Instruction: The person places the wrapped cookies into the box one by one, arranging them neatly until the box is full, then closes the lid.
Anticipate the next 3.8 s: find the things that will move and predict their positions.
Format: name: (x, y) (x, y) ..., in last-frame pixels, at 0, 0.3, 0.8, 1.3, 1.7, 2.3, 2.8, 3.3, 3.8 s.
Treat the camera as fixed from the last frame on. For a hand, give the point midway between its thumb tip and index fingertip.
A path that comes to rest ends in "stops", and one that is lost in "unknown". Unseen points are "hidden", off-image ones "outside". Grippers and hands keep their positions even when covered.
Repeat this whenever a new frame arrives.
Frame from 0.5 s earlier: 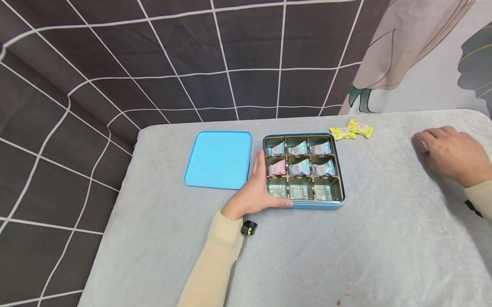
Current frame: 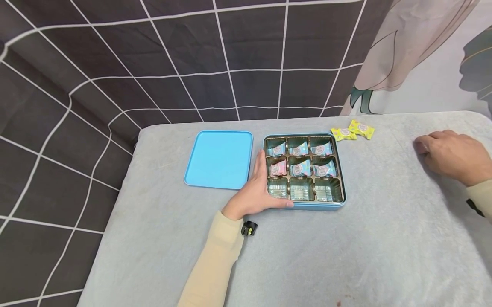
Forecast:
pink wrapped cookie: hidden hidden hidden hidden hidden (427, 146) (417, 144) (407, 142) (399, 137)
right hand: (432, 149) (433, 151) (435, 146) (440, 145) (441, 142) (436, 141) (428, 144) (422, 144) (413, 141)

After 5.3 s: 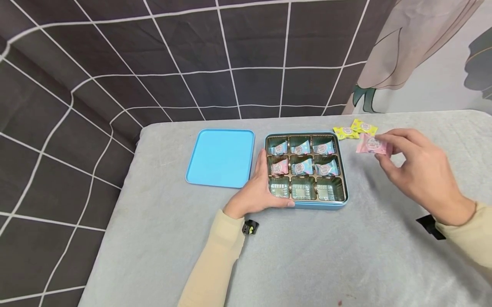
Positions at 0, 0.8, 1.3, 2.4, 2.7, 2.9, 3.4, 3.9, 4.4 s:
pink wrapped cookie: (372, 145) (356, 155) (352, 152) (314, 168) (306, 171) (302, 173) (292, 180) (285, 184) (283, 186)
right hand: (386, 146) (367, 156) (365, 154) (324, 171) (316, 173) (311, 176) (300, 181) (291, 186) (288, 188)

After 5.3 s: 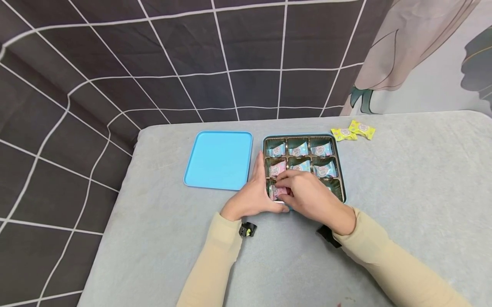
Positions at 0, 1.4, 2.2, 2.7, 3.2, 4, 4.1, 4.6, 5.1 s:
right hand: (280, 190) (282, 190) (283, 188) (289, 181) (307, 165) (333, 143) (338, 141) (349, 135) (355, 133)

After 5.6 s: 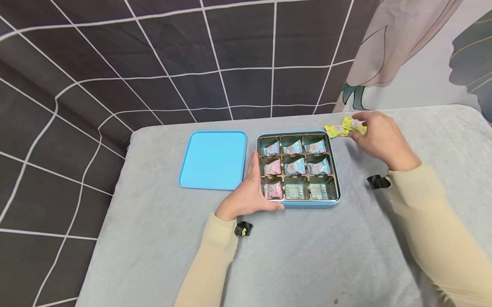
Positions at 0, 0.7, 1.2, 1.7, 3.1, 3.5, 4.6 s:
yellow wrapped cookie: (354, 126) (355, 125) (353, 124) (355, 126) (351, 133) (346, 135) (328, 151)
right hand: (356, 123) (360, 121) (363, 125) (366, 129) (357, 133) (352, 136) (336, 153)

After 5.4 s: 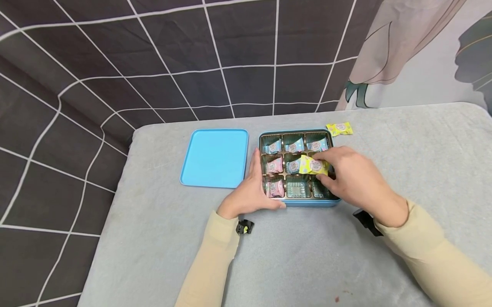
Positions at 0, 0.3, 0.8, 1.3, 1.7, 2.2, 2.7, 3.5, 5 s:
yellow wrapped cookie: (314, 165) (311, 169) (306, 175) (303, 178) (303, 179) (303, 181) (301, 184) (297, 187) (297, 189)
right hand: (321, 167) (317, 171) (311, 176) (310, 179) (309, 180) (309, 182) (306, 187) stops

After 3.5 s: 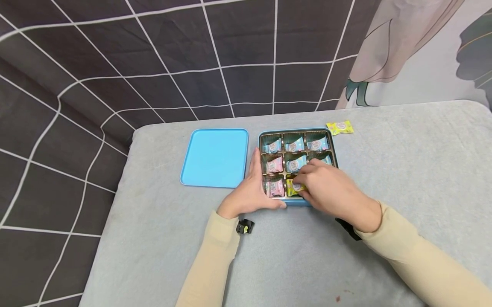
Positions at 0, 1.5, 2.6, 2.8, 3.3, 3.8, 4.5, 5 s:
right hand: (303, 189) (304, 187) (302, 182) (300, 183) (308, 175) (321, 160) (340, 139) (348, 129)

